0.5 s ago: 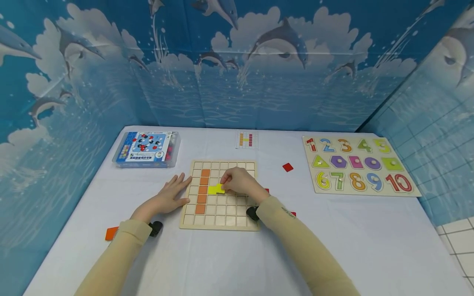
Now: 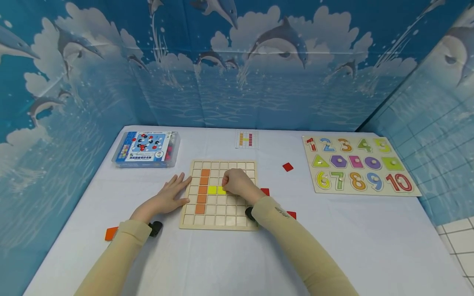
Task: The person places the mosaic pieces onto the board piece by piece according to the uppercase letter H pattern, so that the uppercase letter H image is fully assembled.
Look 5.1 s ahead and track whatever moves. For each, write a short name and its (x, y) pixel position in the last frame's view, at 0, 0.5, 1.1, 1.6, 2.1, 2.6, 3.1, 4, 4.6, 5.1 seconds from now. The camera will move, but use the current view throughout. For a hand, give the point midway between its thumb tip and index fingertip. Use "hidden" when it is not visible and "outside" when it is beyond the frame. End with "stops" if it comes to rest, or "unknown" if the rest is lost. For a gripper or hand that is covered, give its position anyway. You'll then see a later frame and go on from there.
red square tile: (266, 192) (266, 192) (266, 192) (264, 192) (265, 192) (265, 193) (268, 193) (243, 172) (233, 172) (232, 174)
right hand: (232, 188) (232, 184) (262, 180) (270, 189) (270, 193) (273, 194) (277, 193) (252, 170) (241, 170) (242, 173)

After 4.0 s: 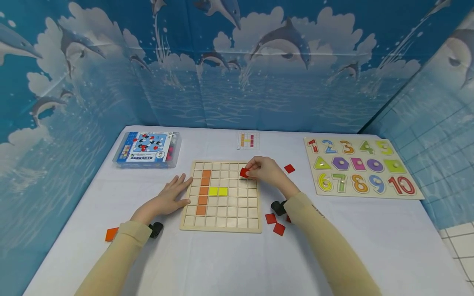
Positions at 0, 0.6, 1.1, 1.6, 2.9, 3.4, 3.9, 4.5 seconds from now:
red square tile: (244, 173) (234, 173) stops
right hand: (254, 172) (242, 171) (243, 174) (247, 171) (297, 162) (296, 166) stops

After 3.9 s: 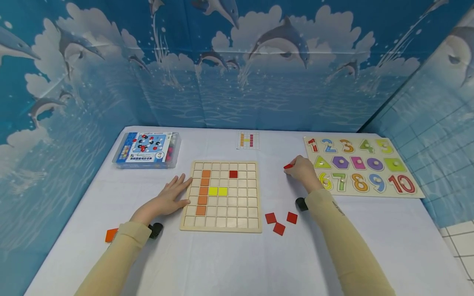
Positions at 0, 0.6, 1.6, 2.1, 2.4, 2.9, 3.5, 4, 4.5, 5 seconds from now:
red square tile: (288, 167) (286, 169) (235, 179) (233, 182) stops
right hand: (296, 169) (295, 168) (245, 177) (241, 180) (242, 182) (243, 181) (273, 184) (294, 204) (299, 213) (298, 218)

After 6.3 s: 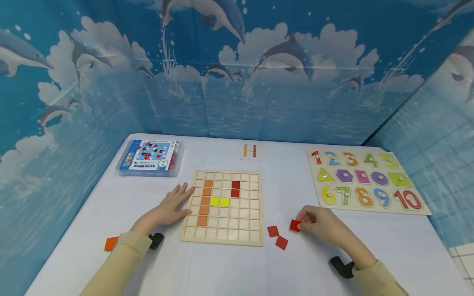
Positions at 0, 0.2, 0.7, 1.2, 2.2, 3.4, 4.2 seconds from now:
red square tile: (295, 225) (286, 219) (250, 200) (236, 199) stops
right hand: (304, 226) (295, 218) (259, 199) (244, 198) (244, 201) (285, 218) (277, 225)

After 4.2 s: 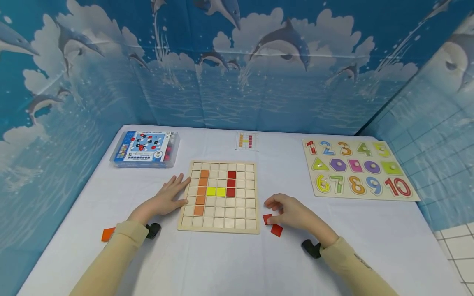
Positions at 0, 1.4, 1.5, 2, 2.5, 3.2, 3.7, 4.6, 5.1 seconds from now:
red square tile: (267, 219) (268, 216) (268, 217) (254, 203) (232, 195) (230, 202) stops
right hand: (273, 214) (275, 217) (275, 217) (262, 202) (241, 195) (239, 201) (244, 199) (280, 217) (280, 227)

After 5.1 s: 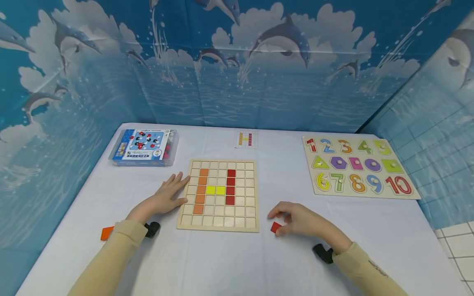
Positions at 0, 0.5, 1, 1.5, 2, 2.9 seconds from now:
red square tile: (276, 228) (277, 228) (276, 225) (274, 223) (253, 207) (229, 209)
right hand: (280, 226) (281, 229) (282, 228) (282, 221) (261, 207) (238, 208)

